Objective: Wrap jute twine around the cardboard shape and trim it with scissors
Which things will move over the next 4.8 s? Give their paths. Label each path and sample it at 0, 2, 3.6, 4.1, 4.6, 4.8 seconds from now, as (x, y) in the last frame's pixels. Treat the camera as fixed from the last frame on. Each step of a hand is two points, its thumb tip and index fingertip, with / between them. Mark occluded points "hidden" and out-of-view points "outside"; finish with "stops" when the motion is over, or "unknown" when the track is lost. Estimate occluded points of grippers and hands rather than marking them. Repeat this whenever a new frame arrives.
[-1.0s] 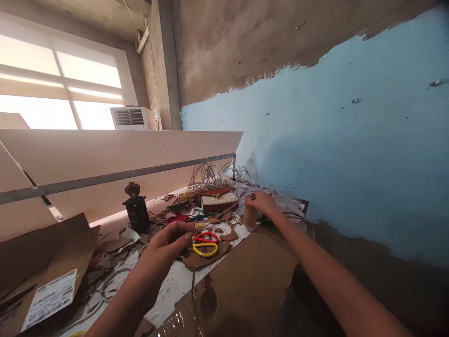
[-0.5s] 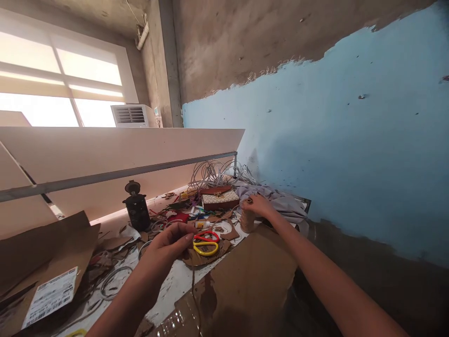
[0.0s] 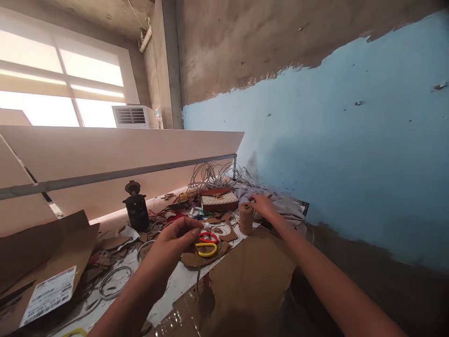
spool of jute twine: (246, 218) (246, 218) (255, 228) (246, 222) stops
strand of jute twine: (201, 230) (192, 248) (192, 260) (190, 261) (203, 253) (219, 247)
left hand: (204, 226)/(201, 229) (199, 235)/(199, 233) (185, 257)/(188, 254) (182, 258)/(183, 256) (202, 241)/(201, 239) (216, 239)/(215, 236)
right hand: (247, 201)/(249, 199) (288, 232)/(283, 230) (263, 226)/(261, 219) (242, 215)/(246, 201) (257, 227)/(260, 224) (258, 229)/(262, 227)

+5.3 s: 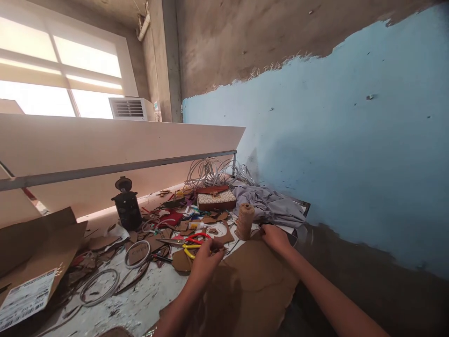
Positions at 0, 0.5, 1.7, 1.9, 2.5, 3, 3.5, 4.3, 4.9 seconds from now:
strand of jute twine: (227, 256) (225, 264) (229, 248) (233, 219) (264, 181) (223, 196) (215, 214) (210, 211) (212, 214)
left hand: (225, 250)/(223, 248) (220, 258)/(219, 254) (215, 267)/(217, 262) (213, 269)/(215, 262) (210, 266)/(210, 264) (246, 224)/(228, 200) (210, 193)/(213, 203) (199, 187)/(204, 196) (201, 195)/(203, 203)
right hand: (260, 233)/(263, 233) (238, 216)/(240, 222) (238, 195)/(238, 202) (230, 175)/(227, 179) (265, 168)/(259, 166) (223, 189)/(214, 190) (234, 204)/(224, 199) (230, 208)/(232, 208) (255, 206)/(249, 206)

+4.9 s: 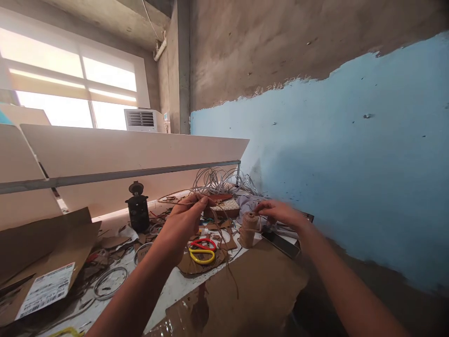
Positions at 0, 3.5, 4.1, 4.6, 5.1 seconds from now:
strand of jute twine: (219, 218) (214, 208) (133, 240) (195, 266) (200, 284)
right hand: (258, 213)/(253, 213) (234, 181)/(232, 184) (278, 185)/(277, 180) (246, 237)/(240, 216) (211, 259)/(214, 261)

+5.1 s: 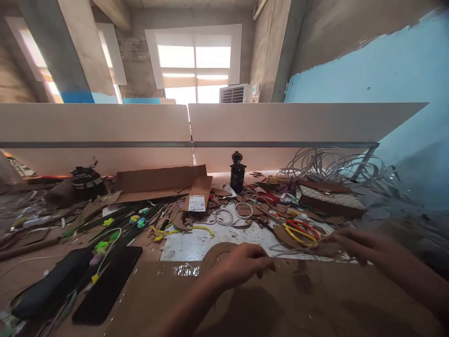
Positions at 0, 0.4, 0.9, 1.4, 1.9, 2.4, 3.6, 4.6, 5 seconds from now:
strand of jute twine: (309, 251) (304, 264) (307, 275) (309, 275) (311, 276) (287, 235) (245, 243) (258, 241) (258, 241)
curved twine-covered cardboard piece: (216, 253) (213, 259) (218, 256) (213, 240) (214, 237) (220, 236) (237, 233) (221, 247) (220, 248)
left hand: (270, 261)/(273, 268) (212, 243)/(206, 251) (220, 251)/(210, 254) (212, 236)/(208, 236) (211, 238)/(210, 234) (208, 232)/(208, 232) (205, 237)/(203, 243) (206, 241)/(207, 242) (207, 242)/(209, 244)
right hand: (332, 236)/(328, 241) (332, 246)/(321, 239) (325, 273)/(315, 272) (335, 286)/(326, 285) (340, 276)/(338, 276) (277, 209)/(284, 211) (226, 214)/(229, 215) (214, 239)/(214, 246) (214, 240)/(214, 246)

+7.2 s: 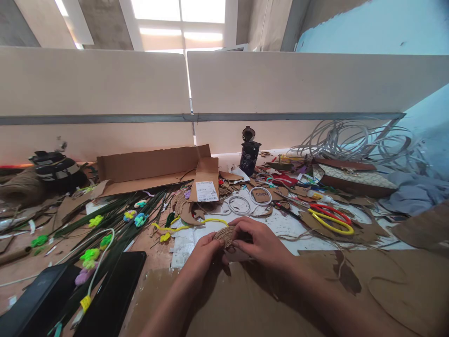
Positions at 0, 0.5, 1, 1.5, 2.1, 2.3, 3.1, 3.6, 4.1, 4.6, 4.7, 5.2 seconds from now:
left hand: (227, 245)/(229, 244) (227, 242)/(230, 244) (229, 243)/(229, 245) (234, 245)/(230, 244) (233, 247)/(229, 246) (233, 246)/(229, 245) (230, 246)/(228, 239) (236, 244)/(229, 238) (238, 242)/(230, 239) (233, 234)/(226, 232) (233, 235)/(226, 233) (238, 235)/(231, 234)
right hand: (237, 241)/(236, 243) (236, 242)/(233, 245) (237, 238)/(233, 244) (237, 241)/(231, 243) (239, 242)/(232, 230) (239, 243)/(233, 232) (236, 243)/(228, 229) (239, 239)/(230, 227) (243, 236)/(232, 224) (240, 228)/(237, 230) stops

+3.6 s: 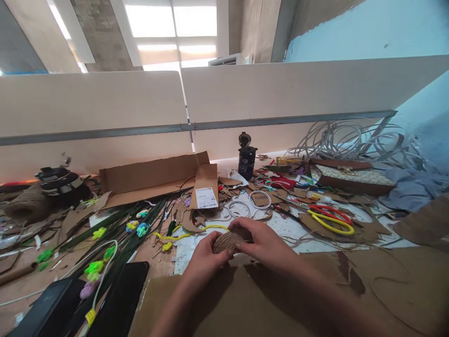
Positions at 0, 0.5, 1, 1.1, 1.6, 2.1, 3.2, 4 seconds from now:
curved twine-covered cardboard piece: (228, 242) (228, 238) (225, 233) stops
left hand: (236, 250)/(230, 244) (238, 248)/(231, 245) (233, 240)/(226, 238) (233, 240)/(226, 239) (237, 241)/(231, 240) (235, 240)/(229, 241) (230, 241)/(225, 236) (231, 239)/(226, 232)
right hand: (239, 245)/(229, 233) (243, 241)/(231, 229) (240, 233)/(237, 235) (240, 234)/(237, 236) (239, 235)/(239, 233) (241, 235)/(238, 235) (238, 239)/(236, 236) (239, 237)/(242, 238)

